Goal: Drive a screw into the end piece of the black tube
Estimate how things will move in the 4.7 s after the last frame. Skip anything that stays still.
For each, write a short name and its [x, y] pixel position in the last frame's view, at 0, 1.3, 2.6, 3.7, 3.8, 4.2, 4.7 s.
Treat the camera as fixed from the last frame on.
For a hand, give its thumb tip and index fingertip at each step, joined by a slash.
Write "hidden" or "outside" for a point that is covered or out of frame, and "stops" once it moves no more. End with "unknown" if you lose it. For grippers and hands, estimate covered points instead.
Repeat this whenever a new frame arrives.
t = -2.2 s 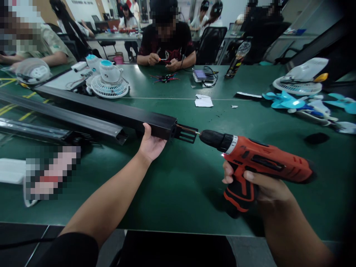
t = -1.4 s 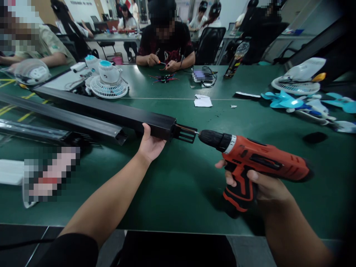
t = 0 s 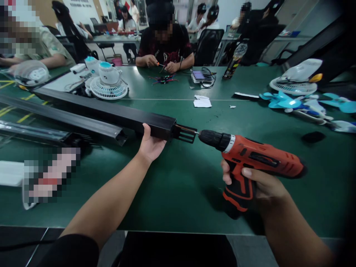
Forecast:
red and black cordless drill: [250, 156] [250, 156] [251, 157] [264, 148] [261, 150] [258, 154] [257, 154]
right hand: [239, 169]/[225, 163] [239, 169]/[225, 159] [240, 170]/[224, 167] [247, 165]/[236, 144] [246, 168]/[234, 149] [242, 171]/[234, 149] [240, 170]/[231, 154]

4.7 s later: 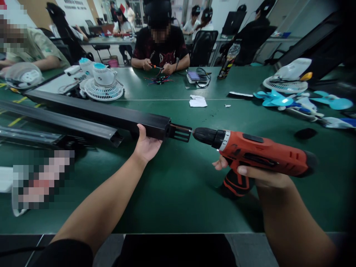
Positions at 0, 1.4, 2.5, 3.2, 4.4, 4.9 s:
right hand: [234, 167]/[225, 152] [243, 172]/[224, 152] [243, 169]/[220, 154] [246, 171]/[218, 156] [242, 172]/[220, 153] [240, 168]/[222, 156]

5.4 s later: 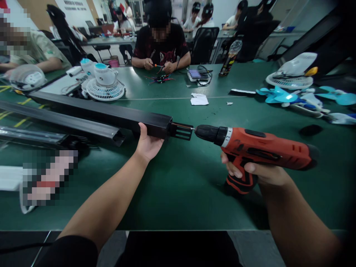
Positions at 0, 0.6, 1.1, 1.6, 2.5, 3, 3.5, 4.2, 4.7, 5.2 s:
right hand: [244, 168]/[225, 155] [241, 167]/[227, 139] [242, 167]/[225, 151] stops

